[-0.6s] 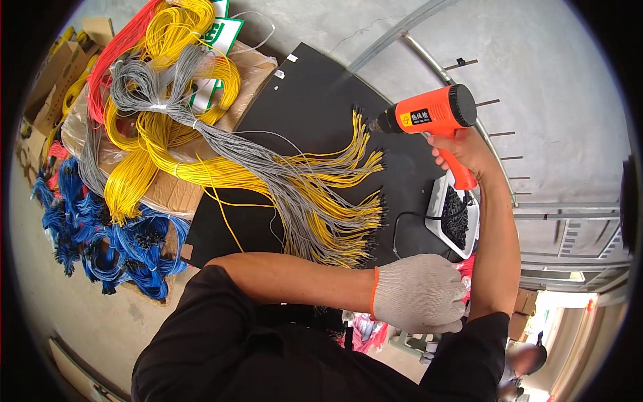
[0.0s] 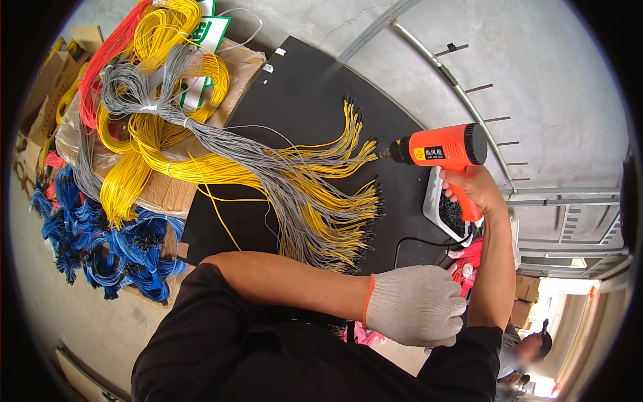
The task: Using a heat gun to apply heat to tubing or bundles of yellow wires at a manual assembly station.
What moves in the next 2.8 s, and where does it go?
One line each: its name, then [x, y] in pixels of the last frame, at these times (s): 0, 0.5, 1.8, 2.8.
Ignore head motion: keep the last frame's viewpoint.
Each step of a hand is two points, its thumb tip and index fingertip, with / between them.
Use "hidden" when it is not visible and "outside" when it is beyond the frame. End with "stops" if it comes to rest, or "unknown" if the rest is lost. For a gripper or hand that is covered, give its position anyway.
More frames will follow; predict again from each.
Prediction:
orange heat gun: [442, 149] [428, 123] [478, 94] [472, 89]
left hand: [439, 340]/[433, 322] [452, 341]/[437, 321] [440, 333]/[435, 315] [435, 324]/[427, 311]
right hand: [441, 175]/[444, 175] [426, 149]/[431, 149] [469, 125]/[466, 118] [479, 107]/[480, 116]

